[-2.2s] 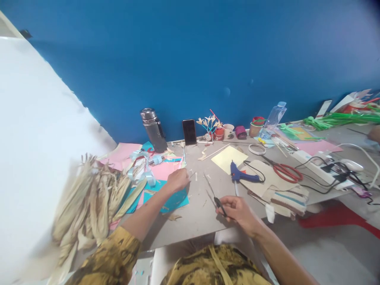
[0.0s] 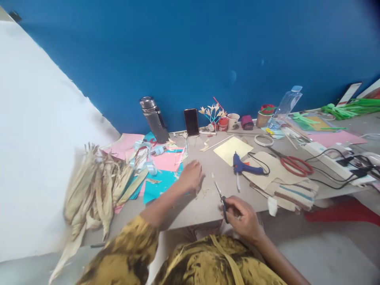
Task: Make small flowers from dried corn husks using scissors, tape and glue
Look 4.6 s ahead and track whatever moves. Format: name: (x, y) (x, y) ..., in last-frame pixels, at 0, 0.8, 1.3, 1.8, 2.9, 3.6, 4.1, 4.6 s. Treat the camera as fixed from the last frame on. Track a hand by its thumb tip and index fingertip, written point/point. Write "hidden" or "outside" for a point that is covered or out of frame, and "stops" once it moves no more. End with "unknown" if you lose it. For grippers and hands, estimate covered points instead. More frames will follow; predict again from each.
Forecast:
black-handled scissors: (222, 199) (224, 202) (224, 202) (223, 202) (224, 201) (227, 201) (242, 202) (221, 190)
small pale husk trimmings: (204, 191) (201, 205) (199, 218) (199, 218) (199, 218) (199, 218) (220, 233) hidden
left hand: (203, 175)/(204, 171) (208, 215)/(206, 199) (193, 191)/(194, 188) (173, 205)/(178, 195) (212, 226)/(208, 201) (173, 231)/(169, 211) (215, 224)/(218, 204) (214, 243)/(215, 224)

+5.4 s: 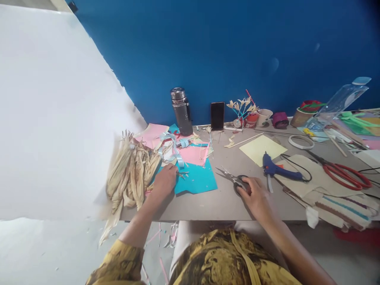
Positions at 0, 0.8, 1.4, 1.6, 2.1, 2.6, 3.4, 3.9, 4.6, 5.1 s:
long dried corn husk leaf: (163, 174) (163, 174) (165, 174) (155, 187) (207, 182) (221, 198) (236, 195) (237, 197) (237, 204) (245, 206)
left hand: (176, 172)/(179, 175) (177, 196)/(179, 201) (160, 176)/(163, 179) (153, 185)/(151, 191) (196, 189)/(197, 198) (224, 174)/(223, 177) (209, 166)/(209, 174) (222, 174)/(222, 178) (223, 173)/(222, 176) (228, 171)/(224, 178)
right hand: (240, 187)/(241, 181) (238, 191)/(240, 188) (241, 189)/(240, 185) (242, 188)/(241, 186) (224, 187)/(219, 181) (221, 181)/(226, 188) (233, 175)/(233, 182) (225, 178)/(229, 175) (225, 179)/(227, 183) (229, 178)/(232, 186)

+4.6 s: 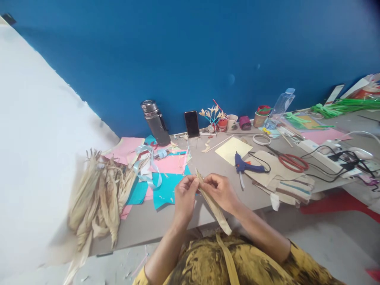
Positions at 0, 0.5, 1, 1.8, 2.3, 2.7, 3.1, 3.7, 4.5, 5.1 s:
long dried corn husk leaf: (214, 206) (220, 206) (222, 207) (219, 204) (218, 207) (199, 221) (204, 212) (203, 219) (201, 219) (210, 213)
left hand: (199, 179)/(199, 182) (202, 176)/(200, 184) (196, 174)/(202, 185) (208, 185)/(207, 192) (208, 183)/(207, 191) (213, 189)/(210, 194) (214, 201)/(210, 207) (213, 210)/(208, 212) (210, 198)/(206, 199) (211, 199)/(207, 210)
right hand: (201, 184)/(204, 188) (205, 182)/(208, 190) (208, 186)/(212, 194) (210, 185)/(211, 195) (207, 184)/(212, 190) (207, 182)/(212, 183) (212, 193)/(215, 194) (211, 200)/(215, 203) (212, 193)/(218, 199) (214, 201)/(219, 199)

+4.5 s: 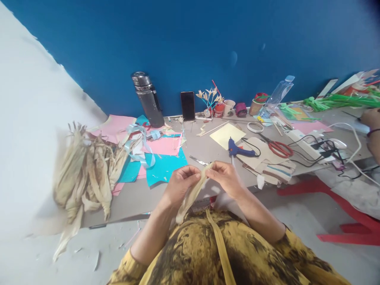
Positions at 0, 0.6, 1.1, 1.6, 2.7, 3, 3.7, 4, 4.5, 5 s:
long dried corn husk leaf: (194, 193) (202, 188) (200, 192) (200, 194) (193, 192) (184, 198) (193, 207) (192, 206) (185, 207) (181, 204)
left hand: (203, 175)/(199, 177) (203, 176)/(199, 186) (202, 181)/(197, 190) (200, 184)/(196, 192) (195, 181)/(192, 191) (191, 184)/(185, 194) (194, 189)/(192, 194) (191, 187)/(192, 198) (187, 187)/(184, 190) (182, 185)/(180, 188)
right hand: (205, 171)/(210, 177) (207, 177)/(211, 177) (206, 185)/(208, 178) (218, 178)/(213, 179) (200, 177)/(204, 178) (221, 165)/(222, 171) (197, 193)/(203, 198) (197, 197)/(204, 202) (214, 172)/(213, 169) (210, 175)/(213, 177)

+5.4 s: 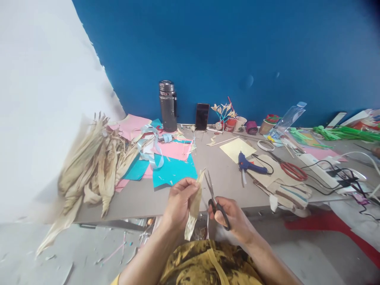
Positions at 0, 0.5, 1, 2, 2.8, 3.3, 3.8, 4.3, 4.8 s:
black-handled scissors: (214, 201) (213, 205) (219, 193) hidden (209, 176) stops
long dried corn husk leaf: (195, 205) (195, 206) (204, 202) (219, 207) (203, 195) (201, 186) (208, 203) (209, 202) (211, 201)
left hand: (201, 183)/(195, 188) (204, 183)/(198, 188) (207, 178)/(200, 184) (203, 178)/(206, 186) (192, 181)/(187, 184) (204, 190)/(198, 186) (203, 211)/(198, 203) (216, 211)/(212, 209) (210, 204)/(209, 207)
right hand: (216, 211)/(211, 215) (213, 212)/(214, 222) (206, 207)/(207, 199) unknown

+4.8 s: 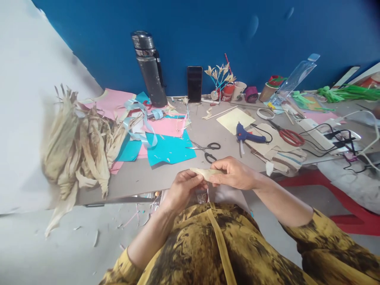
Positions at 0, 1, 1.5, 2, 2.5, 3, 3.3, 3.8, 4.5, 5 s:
long dried corn husk leaf: (208, 174) (216, 189) (214, 187) (214, 188) (212, 187) (207, 179) (211, 180) (209, 179) (208, 183) (208, 191)
left hand: (207, 177)/(207, 179) (213, 195)/(206, 198) (214, 196)/(205, 195) (209, 196)/(201, 194) (207, 194)/(201, 196) (206, 177)/(202, 180) (208, 178)/(205, 185) (206, 173)/(205, 178) (209, 176)/(205, 181) (210, 174)/(208, 177)
right hand: (208, 181)/(217, 185) (220, 192)/(228, 194) (219, 192)/(227, 194) (219, 193)/(227, 195) (216, 191)/(224, 194) (209, 189)/(216, 192) (205, 192)/(211, 188) (205, 186)/(208, 180) (209, 177)/(210, 179) (208, 168)/(212, 175)

